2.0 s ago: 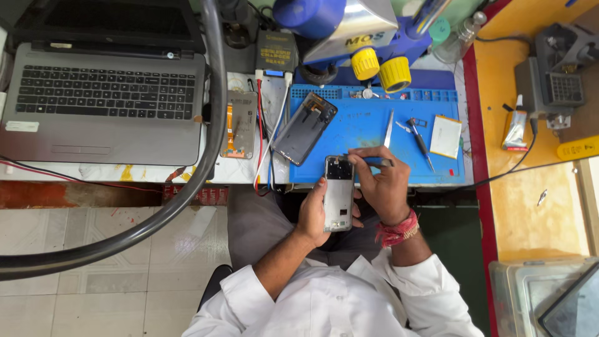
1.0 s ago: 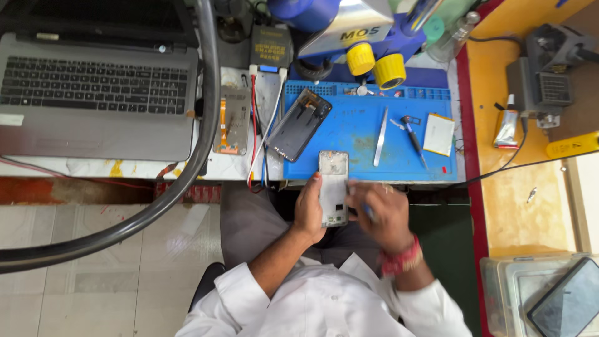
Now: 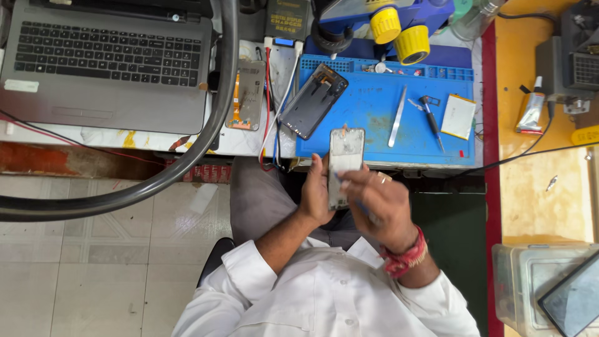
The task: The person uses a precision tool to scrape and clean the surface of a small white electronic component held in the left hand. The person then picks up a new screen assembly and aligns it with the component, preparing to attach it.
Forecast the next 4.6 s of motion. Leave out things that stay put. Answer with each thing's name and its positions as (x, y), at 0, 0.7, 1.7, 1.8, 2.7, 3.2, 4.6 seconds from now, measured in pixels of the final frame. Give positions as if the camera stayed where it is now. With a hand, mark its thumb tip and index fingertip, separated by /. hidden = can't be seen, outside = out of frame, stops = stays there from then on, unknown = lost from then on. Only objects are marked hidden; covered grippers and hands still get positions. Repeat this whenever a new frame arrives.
white phone mid-frame: (345, 167) (327, 148) (388, 147) (394, 147) (329, 178) (341, 193) (360, 221)
blue-handled scraper tool: (363, 204) (369, 214) (442, 129) (451, 122) (424, 120) stops
bubble wrap sleeve: hidden hidden outside outside outside outside (375, 234)
left hand: (313, 155)/(350, 152) (293, 153)/(339, 130) (393, 161)/(405, 120) (396, 176)/(395, 128) (322, 159)/(349, 164) (346, 174)/(361, 197) (354, 239)/(381, 227)
right hand: (349, 191)/(345, 186) (362, 205)/(372, 202) (448, 147)/(460, 139) (459, 135)/(476, 135) outside outside (416, 221)/(410, 214)

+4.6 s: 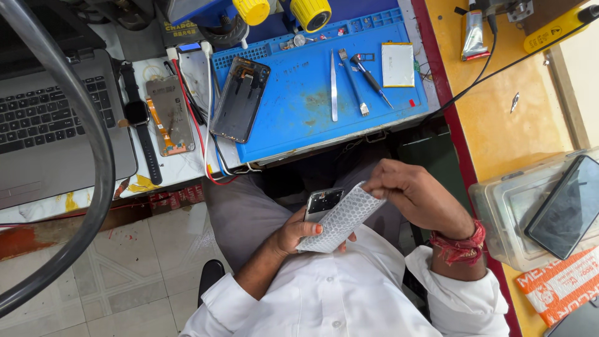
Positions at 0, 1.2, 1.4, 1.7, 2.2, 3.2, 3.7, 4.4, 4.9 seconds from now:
white phone mid-frame: (324, 208) (351, 158) (435, 133) (538, 117) (394, 144) (294, 255) (270, 247) (219, 231) (225, 219)
bubble wrap sleeve: (341, 218) (360, 165) (439, 142) (525, 132) (489, 132) stops
new screen assembly with orange flex cable: hidden (421, 233) (417, 235) (409, 232) (415, 215) (347, 261) (344, 225) (281, 177) (298, 225)
left hand: (318, 230)/(349, 208) (360, 182)/(373, 156) (447, 155)/(446, 126) (562, 138)/(521, 133) (400, 142)/(419, 124) (284, 256)/(324, 249) (257, 246)/(302, 227) (191, 238)/(246, 200) (188, 227)/(242, 185)
right hand: (376, 194)/(368, 188) (458, 183)/(422, 190) (463, 209)/(395, 194) (442, 219)/(384, 204) (449, 203)/(398, 186) (348, 256)/(344, 246) (340, 237)/(341, 210) (286, 183)/(277, 163) (313, 240)/(288, 204)

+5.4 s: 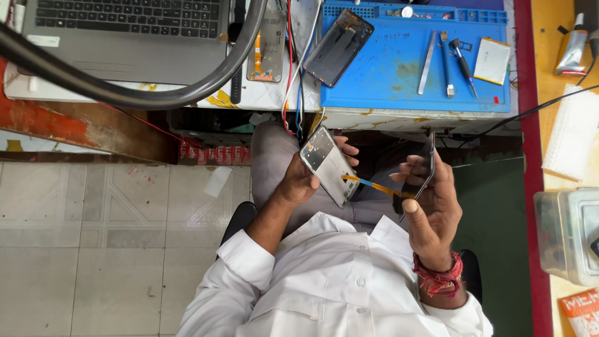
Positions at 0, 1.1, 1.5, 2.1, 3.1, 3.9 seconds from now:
white phone mid-frame: (329, 167) (334, 189) (338, 181) (320, 178) (333, 178) (346, 184)
new screen assembly with orange flex cable: (421, 175) (368, 194) (351, 192) (322, 175) (334, 179) (349, 184)
left hand: (314, 185)/(342, 139) (321, 218)/(347, 161) (336, 213)/(353, 158) (301, 178)/(332, 149) (328, 181)/(343, 149) (351, 199)/(353, 151)
right hand: (407, 198)/(431, 150) (354, 223)/(388, 180) (336, 217)/(368, 174) (362, 209)/(374, 188) (334, 217)/(336, 187) (336, 228)/(346, 180)

